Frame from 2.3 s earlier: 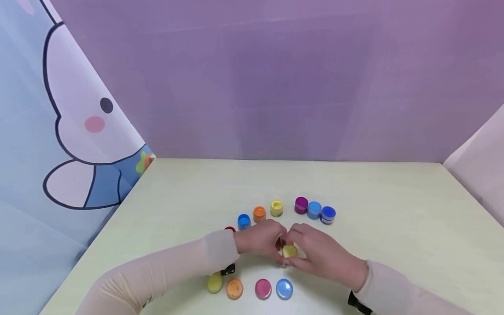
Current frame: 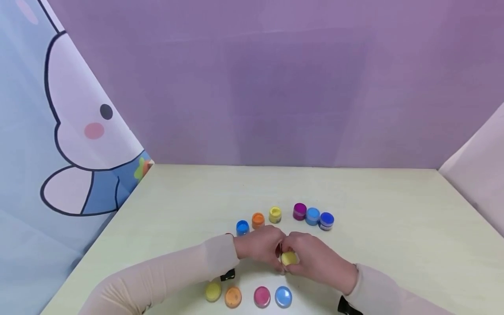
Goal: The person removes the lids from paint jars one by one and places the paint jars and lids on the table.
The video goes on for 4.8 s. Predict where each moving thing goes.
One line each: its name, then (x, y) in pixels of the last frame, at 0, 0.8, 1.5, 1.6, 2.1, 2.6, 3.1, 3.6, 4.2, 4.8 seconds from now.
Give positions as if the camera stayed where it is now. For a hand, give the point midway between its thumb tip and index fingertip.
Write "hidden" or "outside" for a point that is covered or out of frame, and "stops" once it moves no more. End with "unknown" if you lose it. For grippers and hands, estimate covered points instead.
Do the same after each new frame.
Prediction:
pale yellow jar lid: (289, 258) (289, 257) (289, 258) (289, 257) (288, 257) (288, 257) (288, 257) (289, 257) (289, 257) (299, 266)
right hand: (282, 263) (282, 261) (284, 264) (282, 263) (283, 263) (281, 263) (282, 261) (282, 261) (282, 261) (293, 272)

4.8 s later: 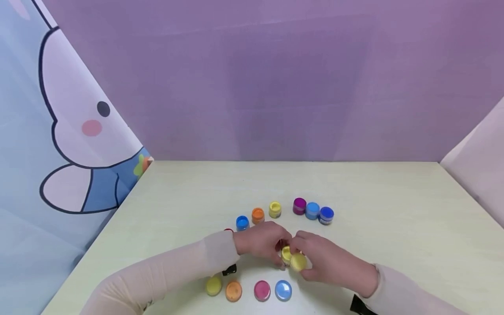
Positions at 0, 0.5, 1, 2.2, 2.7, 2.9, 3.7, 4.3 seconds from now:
yellow paint jar: (287, 255) (288, 257) (288, 257) (308, 252) (347, 232) (349, 229) (348, 233) (348, 233)
pale yellow jar lid: (298, 262) (307, 289) (305, 293) stops
dark blue paint jar: (326, 217) (326, 217) (326, 217) (326, 217) (326, 217) (326, 217) (326, 220) (307, 249)
dark blue jar lid: (327, 213) (327, 213) (327, 213) (327, 213) (327, 213) (327, 213) (327, 215) (308, 244)
right hand: (293, 267) (299, 297) (295, 278) (305, 255) (342, 236) (346, 232) (321, 218) (302, 246)

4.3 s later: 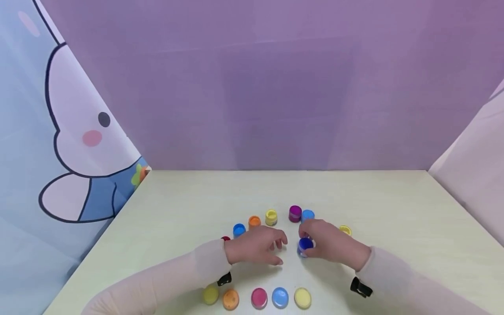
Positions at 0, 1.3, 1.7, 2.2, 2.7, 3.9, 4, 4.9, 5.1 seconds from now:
dark blue paint jar: (305, 249) (290, 264) stops
dark blue jar lid: (306, 244) (291, 259) (290, 260) (291, 260) stops
right hand: (300, 248) (287, 264) stops

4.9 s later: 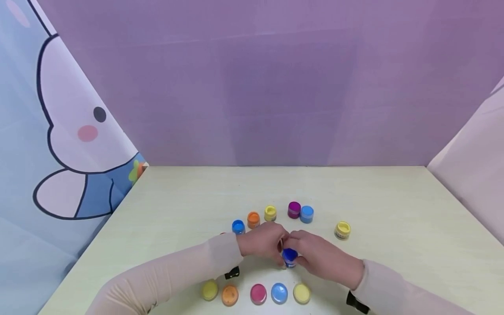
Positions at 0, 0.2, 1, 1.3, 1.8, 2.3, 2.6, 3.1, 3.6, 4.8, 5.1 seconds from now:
dark blue jar lid: (290, 255) (290, 254) (290, 253) (291, 254) (291, 252) (291, 253) (290, 253) (290, 253) (290, 253) (291, 251) (306, 256)
right hand: (288, 259) (286, 259) (285, 258) (285, 257) (288, 257) (288, 258) (285, 255) (286, 256) (287, 257) (287, 256) (302, 260)

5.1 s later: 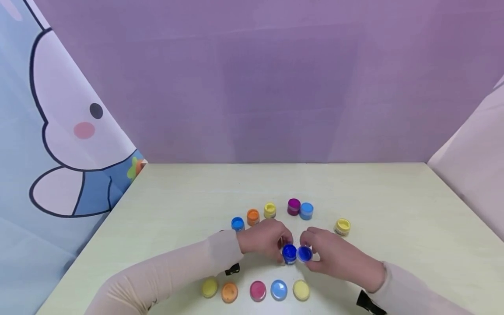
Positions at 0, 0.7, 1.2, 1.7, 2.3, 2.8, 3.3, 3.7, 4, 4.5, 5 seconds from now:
dark blue paint jar: (289, 254) (289, 254) (290, 254) (289, 254) (295, 249) (318, 219) (322, 212) (324, 216) stops
dark blue jar lid: (305, 254) (326, 286) stops
light blue paint jar with lid: (306, 211) (306, 211) (306, 211) (306, 211) (306, 211) (306, 211) (306, 211) (306, 211) (308, 214) (299, 239) (290, 248)
left hand: (287, 258) (288, 258) (287, 258) (279, 257) (274, 251) (274, 252) (277, 252) (278, 252) (278, 251) (285, 245) (288, 251)
right hand: (301, 258) (323, 292) (318, 288) (290, 255) (290, 253) (314, 222) (316, 213) (305, 210) (304, 213) (294, 238) (286, 250)

